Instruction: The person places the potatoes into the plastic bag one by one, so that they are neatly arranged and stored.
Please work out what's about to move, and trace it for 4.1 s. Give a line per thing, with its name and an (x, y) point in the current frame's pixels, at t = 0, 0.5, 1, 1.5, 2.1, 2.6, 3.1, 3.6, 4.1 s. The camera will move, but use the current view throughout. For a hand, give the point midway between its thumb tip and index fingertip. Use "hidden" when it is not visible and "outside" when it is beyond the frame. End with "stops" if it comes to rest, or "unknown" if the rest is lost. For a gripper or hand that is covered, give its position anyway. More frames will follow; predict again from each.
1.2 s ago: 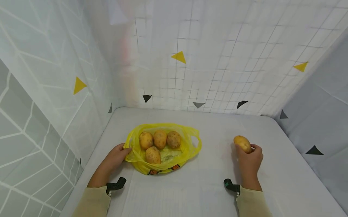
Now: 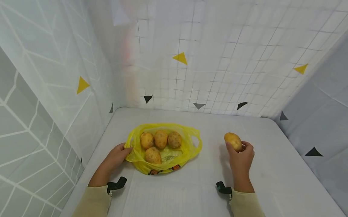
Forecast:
oval yellow potato: (233, 141) (227, 140) (216, 140) (209, 140) (195, 142) (187, 144) (180, 147) (173, 151) (172, 154)
right hand: (239, 142) (233, 141) (222, 142) (213, 143) (200, 144) (191, 146) (184, 149) (178, 153) (176, 155)

